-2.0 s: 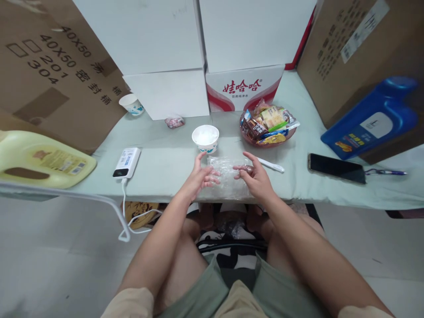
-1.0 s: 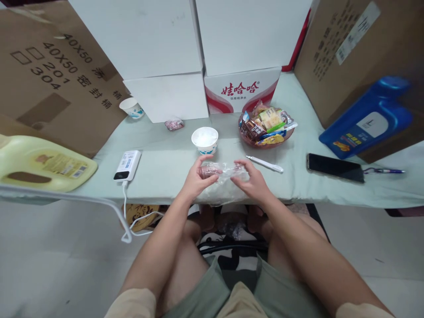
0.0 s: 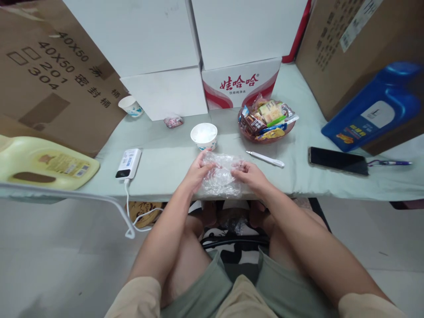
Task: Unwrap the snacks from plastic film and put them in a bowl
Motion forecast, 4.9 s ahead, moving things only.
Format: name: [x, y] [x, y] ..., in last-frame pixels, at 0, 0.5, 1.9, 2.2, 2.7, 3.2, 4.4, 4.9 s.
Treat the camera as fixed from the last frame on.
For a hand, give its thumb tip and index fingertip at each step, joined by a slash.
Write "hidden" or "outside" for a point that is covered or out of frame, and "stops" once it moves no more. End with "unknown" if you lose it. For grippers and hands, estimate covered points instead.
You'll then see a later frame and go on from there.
clear plastic film sheet: [220, 175] [226, 169] [222, 171] [227, 163] [231, 157] [229, 163] hidden hidden
left hand: [219, 163]/[214, 150] [221, 166]/[218, 163] [212, 170]/[215, 158] [210, 169]/[213, 153] [210, 159]/[204, 151] [225, 159]/[225, 159] [211, 144]/[212, 144] [220, 135]/[221, 135]
right hand: [229, 170]/[233, 166] [232, 164]/[232, 163] [232, 170]/[237, 155] [237, 163]/[242, 150] [240, 158]/[243, 156] [234, 162]/[239, 156] [235, 162]/[228, 161] [232, 162]/[225, 160]

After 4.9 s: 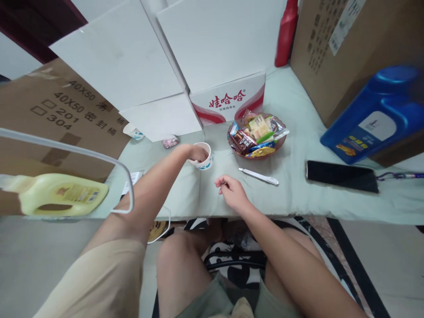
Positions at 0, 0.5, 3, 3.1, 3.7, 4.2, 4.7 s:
white paper cup with blue pattern: [202, 156] [203, 175] [209, 160] stops
red snack packets: [170, 141] [170, 141] [170, 141] [170, 141] [168, 138] [165, 135] [232, 169]
clear plastic film sheet: [170, 141] [170, 141] [170, 141] [170, 141] [168, 138] [165, 135] [232, 169]
left hand: [211, 157]/[212, 156] [197, 156]/[197, 158] [205, 169]/[207, 169] [204, 166]/[205, 165] unknown
right hand: [222, 187]/[215, 185] [218, 185]/[213, 185] [224, 174]/[223, 173] [224, 175]/[223, 175] [225, 175]/[224, 176] [225, 181]/[227, 177] [228, 181]/[230, 169]

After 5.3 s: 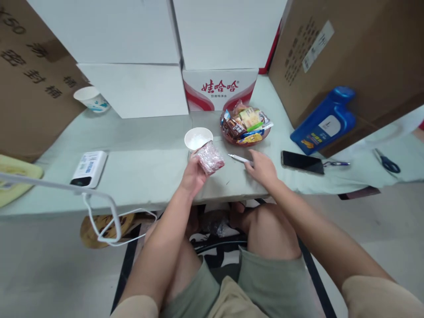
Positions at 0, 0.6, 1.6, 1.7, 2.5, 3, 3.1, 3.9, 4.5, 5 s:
red snack packets: [210, 158] [207, 158] [210, 162] [212, 165] [206, 169] [220, 174] [221, 171] [227, 178] [213, 189] [277, 158]
clear plastic film sheet: [210, 158] [206, 158] [210, 162] [211, 165] [205, 173] [221, 191] [217, 192] [215, 181] [152, 169] [189, 176]
white utility knife: [242, 160] [222, 164] [243, 160] [246, 162] stops
left hand: [205, 157]/[206, 148] [215, 168]/[202, 148] [211, 164]/[203, 154] [200, 153]/[208, 151] [200, 156]/[201, 160] [217, 165]/[218, 163] [220, 169]/[215, 162] [201, 152]/[200, 160] [115, 155]/[111, 160] [171, 155]/[167, 160]
right hand: [247, 162]/[246, 154] [226, 174]/[223, 177] [248, 163]/[246, 158] [234, 170]/[232, 159] [220, 182]/[215, 183] [221, 175]/[222, 167] [217, 174]/[220, 167] [237, 163]/[225, 166] [213, 181]/[208, 171] [269, 152]/[275, 146]

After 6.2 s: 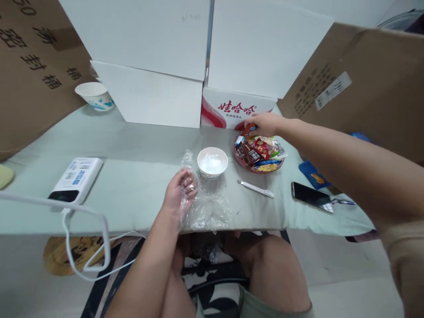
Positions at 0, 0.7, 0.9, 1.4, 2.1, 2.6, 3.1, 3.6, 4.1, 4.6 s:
red snack packets: [255, 139] [254, 145] [258, 147] stops
clear plastic film sheet: [205, 203] [205, 203] [202, 205] [199, 219] [206, 218] [212, 218] [208, 216] [206, 212] [214, 213] [220, 210]
left hand: [190, 171]/[186, 177] [192, 168]/[189, 174] [183, 173]/[183, 176] [173, 203]/[171, 193] [187, 204]/[190, 195] [202, 206]/[205, 189] [195, 208]/[194, 187] [195, 202]/[191, 183] [218, 241]/[216, 218] [191, 220]/[198, 209]
right hand: [251, 138]/[244, 132] [254, 136]/[245, 125] [251, 149]/[245, 136] [224, 231]/[214, 204] [235, 231]/[230, 200] [228, 207]/[221, 193] [219, 205]/[226, 184] [221, 255]/[208, 238] [236, 226]/[230, 225] [241, 224]/[234, 217]

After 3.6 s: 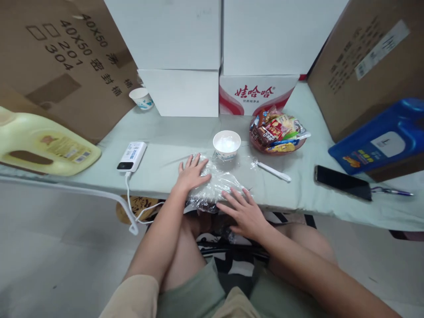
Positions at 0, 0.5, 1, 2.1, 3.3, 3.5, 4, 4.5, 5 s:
clear plastic film sheet: [219, 183] [224, 180] [230, 178] [226, 178] [224, 175] [222, 176] [227, 184] [227, 187] [236, 186]
left hand: [211, 174]/[208, 159] [225, 200]/[225, 183] [204, 183]/[210, 175] [192, 161]/[188, 165] [192, 169]/[196, 166] [190, 172]/[194, 166] [199, 171]/[203, 159] [213, 175]/[209, 160] [226, 166]/[229, 167]
right hand: [231, 218]/[220, 202] [244, 192]/[239, 193] [249, 192]/[242, 186] [259, 168]/[259, 173] [253, 177]/[248, 170] [251, 179]/[247, 174] [259, 195]/[249, 185] [230, 187]/[224, 174] [237, 170]/[236, 170]

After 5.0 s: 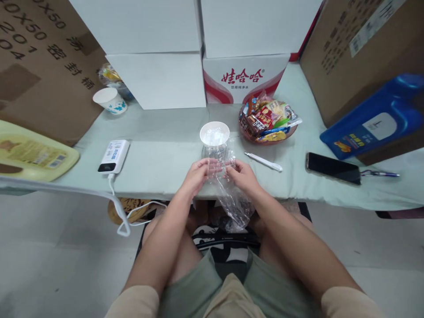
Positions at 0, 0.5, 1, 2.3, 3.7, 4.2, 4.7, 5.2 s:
clear plastic film sheet: [225, 183] [217, 174] [210, 175] [210, 187] [217, 169] [219, 164] [218, 165] [215, 172]
left hand: [213, 163]/[217, 163] [210, 166]/[212, 160] [201, 166]/[202, 159] [198, 173]/[202, 156] [207, 158]/[203, 157] [209, 163]/[207, 162] [208, 161]/[204, 160] [199, 160]/[198, 161]
right hand: [225, 166]/[225, 166] [226, 163]/[228, 160] [227, 162]/[224, 159] [232, 188]/[221, 192] [226, 167]/[228, 168] [225, 166]/[227, 161] [229, 163]/[226, 157] [226, 165]/[226, 165]

